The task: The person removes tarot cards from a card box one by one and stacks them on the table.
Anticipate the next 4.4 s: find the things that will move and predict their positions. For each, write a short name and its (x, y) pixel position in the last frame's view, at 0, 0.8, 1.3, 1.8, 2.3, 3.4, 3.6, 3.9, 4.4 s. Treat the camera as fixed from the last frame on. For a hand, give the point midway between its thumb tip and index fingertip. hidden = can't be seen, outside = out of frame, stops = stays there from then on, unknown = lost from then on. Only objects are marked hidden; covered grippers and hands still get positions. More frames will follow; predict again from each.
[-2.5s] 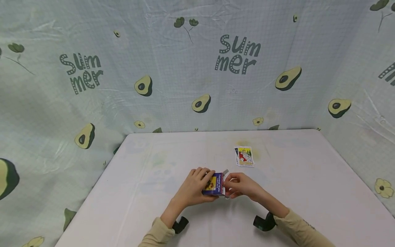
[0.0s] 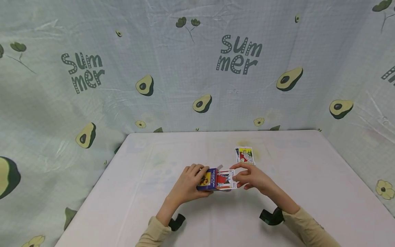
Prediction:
purple tarot card box: (207, 180) (204, 177) (205, 177) (204, 177) (205, 177) (201, 177) stops
tarot card with red enthroned figure on orange: (223, 180) (236, 168) (242, 152) (247, 150) (248, 152) (246, 156) stops
left hand: (208, 181) (204, 178) (204, 178) (204, 178) (204, 179) (201, 178) stops
right hand: (229, 173) (244, 159) (251, 155) (253, 156) (253, 160) (252, 162) (253, 161) (252, 162) (244, 168)

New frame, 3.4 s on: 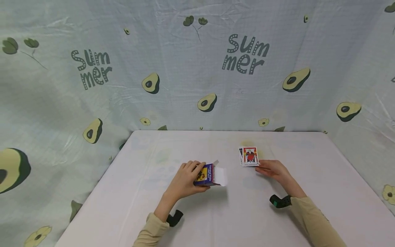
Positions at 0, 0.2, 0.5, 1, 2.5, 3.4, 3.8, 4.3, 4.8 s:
purple tarot card box: (204, 175) (204, 176) (204, 177) (203, 176) (213, 178) (216, 177) stops
left hand: (205, 176) (203, 177) (203, 178) (203, 178) (212, 178) (216, 179) stops
right hand: (256, 162) (257, 162) (256, 162) (248, 168) (227, 175) (224, 177) (224, 178) (225, 178) (229, 177)

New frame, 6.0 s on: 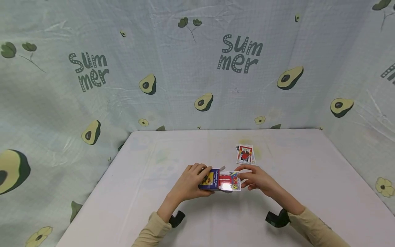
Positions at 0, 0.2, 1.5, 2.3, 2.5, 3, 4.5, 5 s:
tarot card with red-robed figure on grey: (227, 181) (228, 181) (240, 166) (244, 152) (245, 150) (246, 148) (249, 154) (248, 155)
right hand: (234, 173) (236, 173) (252, 166) (252, 159) (252, 158) (251, 154) (255, 158) (255, 160)

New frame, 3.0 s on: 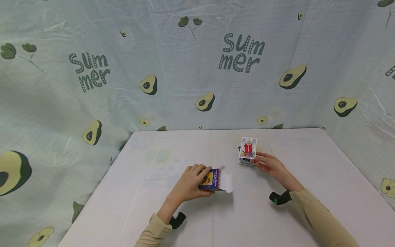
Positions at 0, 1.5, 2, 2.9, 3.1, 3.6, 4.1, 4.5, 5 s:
right hand: (253, 155) (256, 159) (256, 160) (245, 167) (242, 169) (233, 172) (228, 173) (226, 175) (224, 178)

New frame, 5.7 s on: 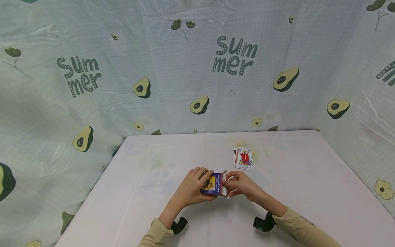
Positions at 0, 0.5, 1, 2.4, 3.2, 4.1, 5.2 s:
purple tarot card box: (212, 184) (210, 184) (209, 184) (205, 183) stops
tarot card with purple angel and sun: hidden (225, 186) (226, 186) (231, 184) (237, 177) (243, 159) (245, 153)
right hand: (220, 182) (223, 180) (227, 179) (240, 175) (249, 171) (252, 164) (249, 159)

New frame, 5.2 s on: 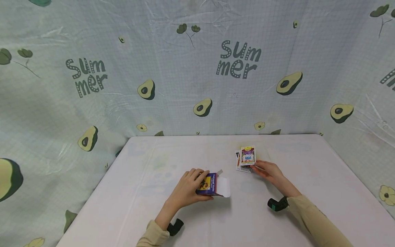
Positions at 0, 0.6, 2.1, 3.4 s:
purple tarot card box: (207, 185) (207, 184) (206, 176) (216, 174)
left hand: (208, 185) (209, 185) (206, 177) (214, 175)

